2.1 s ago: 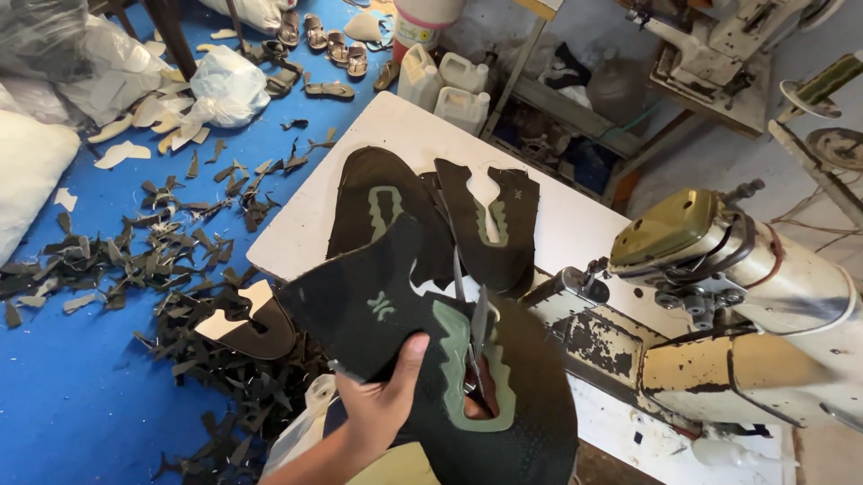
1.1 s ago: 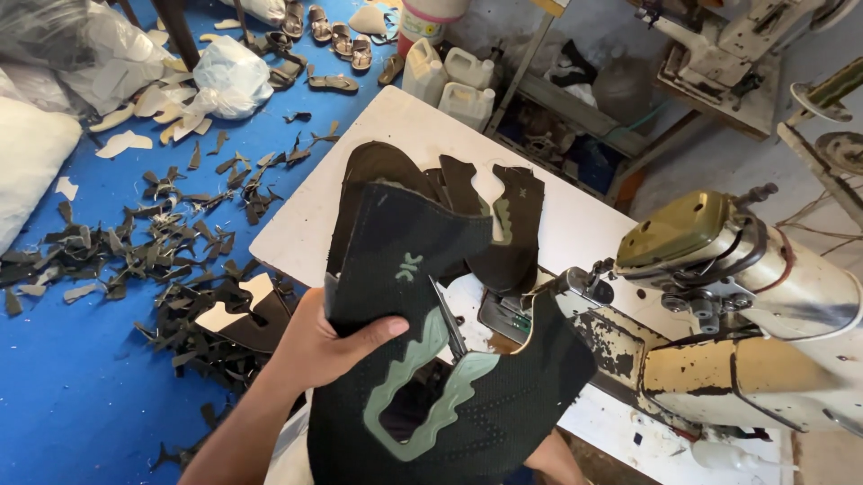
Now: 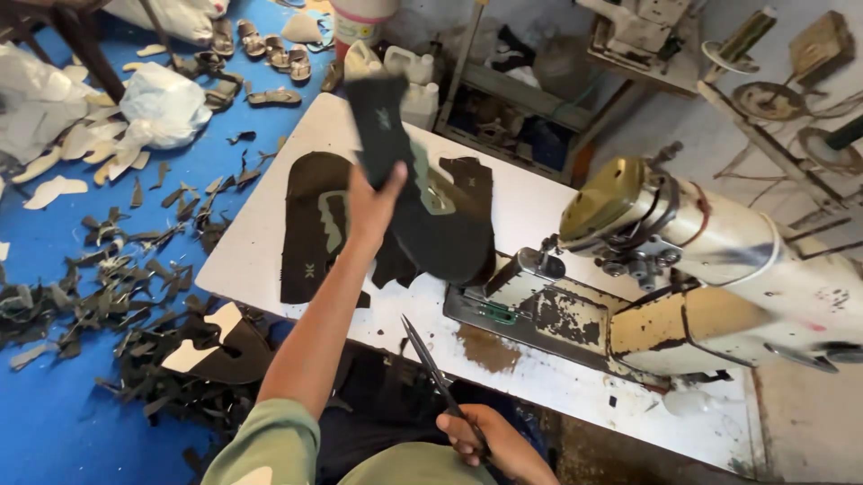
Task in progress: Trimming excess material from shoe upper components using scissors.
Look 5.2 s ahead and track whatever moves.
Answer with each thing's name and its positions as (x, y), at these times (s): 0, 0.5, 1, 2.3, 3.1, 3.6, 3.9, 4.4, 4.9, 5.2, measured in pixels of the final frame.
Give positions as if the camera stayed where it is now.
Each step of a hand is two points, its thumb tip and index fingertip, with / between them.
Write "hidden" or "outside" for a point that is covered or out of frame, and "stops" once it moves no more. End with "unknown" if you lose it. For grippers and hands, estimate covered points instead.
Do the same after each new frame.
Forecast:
metal scissors: (442, 388) (444, 378) (438, 369) (435, 327) (450, 334) (455, 410) (434, 336) (437, 329) (431, 340) (444, 350)
black shoe upper with green trim: (425, 189) (408, 179) stops
black shoe upper with green trim: (324, 226) (336, 227) (288, 237) (386, 276) (306, 273) (347, 251) (345, 258) (347, 275) (345, 266) (375, 285)
left hand: (401, 178)/(378, 166) (326, 239)/(274, 211) (279, 254)/(263, 240) (356, 319)/(359, 307) (291, 314)/(293, 296) (375, 309)/(365, 276) (387, 326)/(385, 305) (390, 333)/(389, 320) (364, 317)/(365, 301) (385, 338)/(381, 319)
right hand: (438, 414)/(459, 437) (455, 402)/(446, 430) (441, 394)/(439, 417) (478, 352)/(432, 379) (458, 349)/(450, 375) (428, 420)/(418, 394) (433, 406)/(423, 378) (435, 415)/(436, 370) (427, 415)/(424, 394) (428, 405)/(418, 362)

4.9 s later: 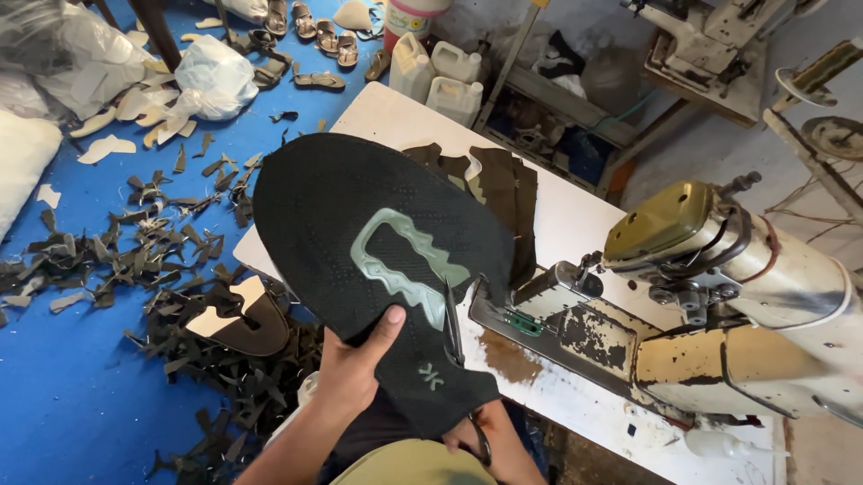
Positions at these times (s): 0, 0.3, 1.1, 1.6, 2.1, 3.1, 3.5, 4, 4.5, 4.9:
metal scissors: (456, 344) (469, 355) (457, 381) (453, 387) (456, 386) (465, 391) (459, 386) (459, 382) (461, 376) (464, 372)
black shoe upper with green trim: (388, 263) (415, 284) (416, 282) (415, 296) (424, 314) (431, 316) (422, 318) (440, 343) (436, 331) (434, 322)
left hand: (397, 315)/(398, 298) (416, 337)/(412, 318) (385, 317)/(384, 296) (389, 323)/(387, 298) (401, 337)/(400, 307) (403, 326)/(399, 289) (398, 329)/(398, 290) (416, 351)/(417, 307) (414, 345)/(417, 294) (414, 340)/(417, 300)
right hand: (447, 419)/(445, 397) (450, 409)/(442, 364) (444, 428)/(462, 440) (448, 439)/(454, 444) (442, 431)/(443, 437) (454, 420)/(447, 395) (443, 432)/(454, 443) (449, 437)/(427, 400) (454, 430)/(439, 403) (458, 424)/(445, 404)

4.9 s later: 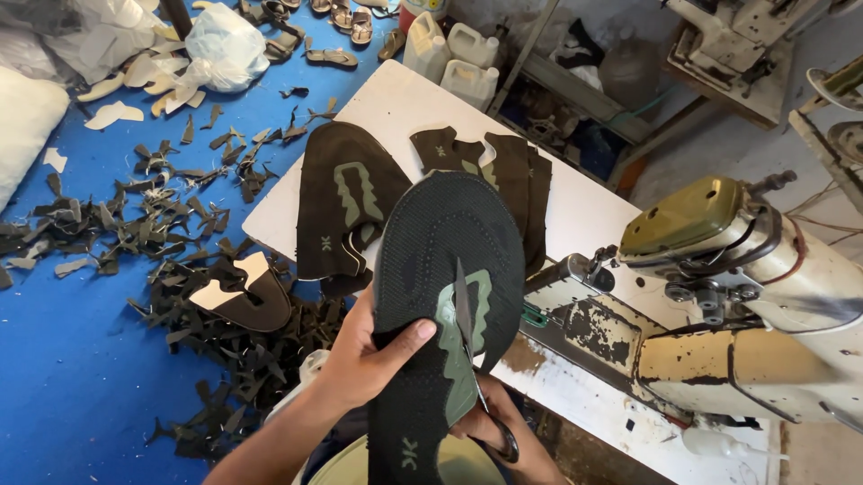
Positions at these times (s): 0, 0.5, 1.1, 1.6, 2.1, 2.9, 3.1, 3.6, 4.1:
metal scissors: (471, 361) (463, 359) (463, 360) (465, 363) (467, 308) (455, 305) (465, 327) (470, 325) (458, 328)
black shoe upper with green trim: (448, 310) (437, 307) (438, 312) (443, 319) (452, 302) (449, 315) (463, 330) stops
left hand: (427, 327)/(431, 286) (418, 306)/(416, 251) (420, 310)/(419, 267) (425, 317)/(425, 261) (437, 307)/(427, 259) (423, 327)/(425, 258) (432, 351)/(437, 299) (435, 351)/(430, 302) (420, 352)/(413, 305)
right hand: (462, 413)/(449, 391) (457, 406)/(449, 406) (454, 411)/(439, 386) (460, 421)/(442, 377) (470, 392)/(454, 351) outside/(469, 479) (477, 472)/(470, 468) (456, 404)/(462, 423) (455, 423)/(453, 385)

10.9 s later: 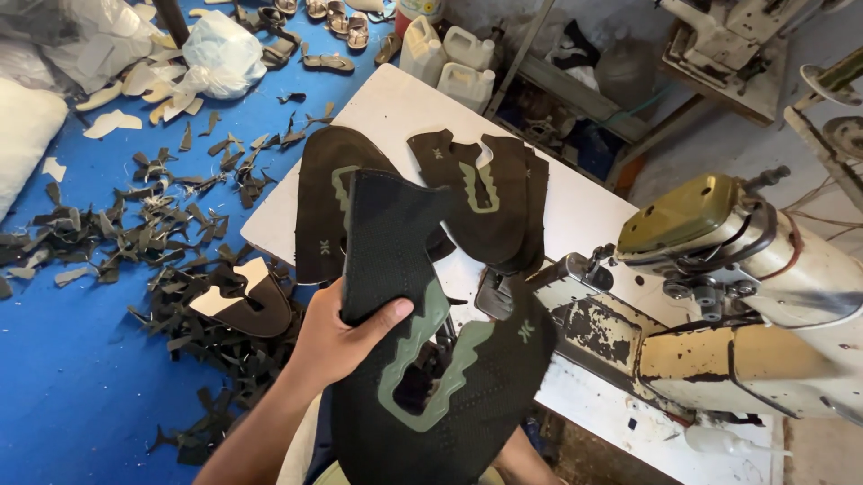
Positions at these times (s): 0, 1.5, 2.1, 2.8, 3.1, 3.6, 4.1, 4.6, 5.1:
metal scissors: (445, 344) (456, 372) (455, 367) (449, 322) (458, 323) (457, 324) (455, 326) (466, 353) (459, 367)
black shoe upper with green trim: (431, 357) (493, 182) stops
black shoe upper with green trim: (330, 195) (330, 195) (367, 171) (392, 257) (404, 265) (393, 261) (399, 259) (410, 264) (413, 274)
left hand: (404, 308)/(398, 291) (398, 209)/(371, 180) (354, 235)/(334, 207) (411, 324)/(407, 306) (416, 324)/(417, 306) (410, 325)/(411, 317) (398, 318)/(402, 315) (401, 319)/(400, 305) (393, 320)/(393, 294)
right hand: (457, 468)/(450, 433) (452, 406)/(475, 427) (449, 406)/(463, 422) (439, 443)/(440, 389) (467, 433)/(472, 390) unknown

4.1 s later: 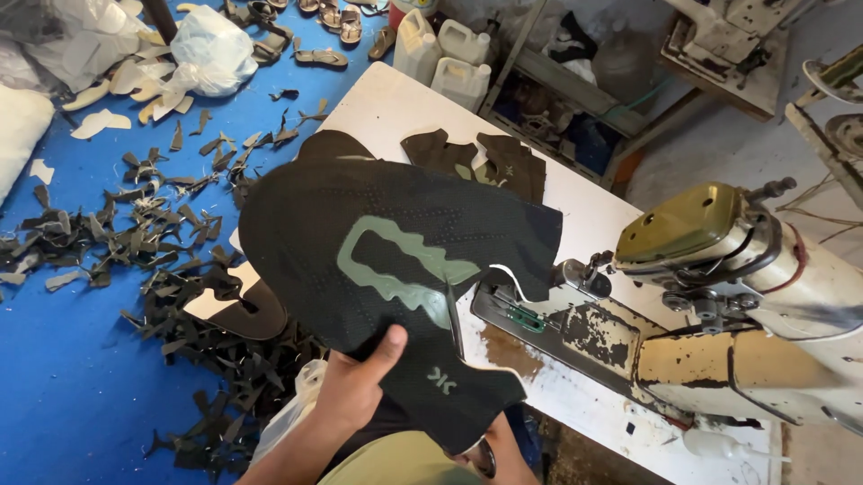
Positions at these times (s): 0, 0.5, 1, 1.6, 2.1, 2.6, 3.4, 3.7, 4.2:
metal scissors: (456, 334) (467, 363) (460, 379) (454, 382) (450, 387) (459, 396) (456, 389) (461, 394) (465, 373)
black shoe upper with green trim: (398, 272) (409, 279) (412, 289) (418, 298) (425, 318) (437, 330) (427, 320) (438, 345) (434, 318)
left hand: (397, 333)/(402, 328) (400, 336)/(400, 320) (392, 337)/(392, 309) (388, 320)/(386, 287) (391, 334)/(396, 291) (406, 350)/(404, 301) (391, 335)/(395, 293) (410, 344)/(409, 289) (411, 342)/(409, 290)
right hand: (449, 472)/(445, 429) (449, 402)/(432, 375) (453, 420)/(444, 407) (451, 432)/(459, 446) (441, 440)/(453, 443) (448, 452)/(459, 442) (444, 440)/(460, 459) (449, 443)/(464, 443) (460, 428)/(446, 411)

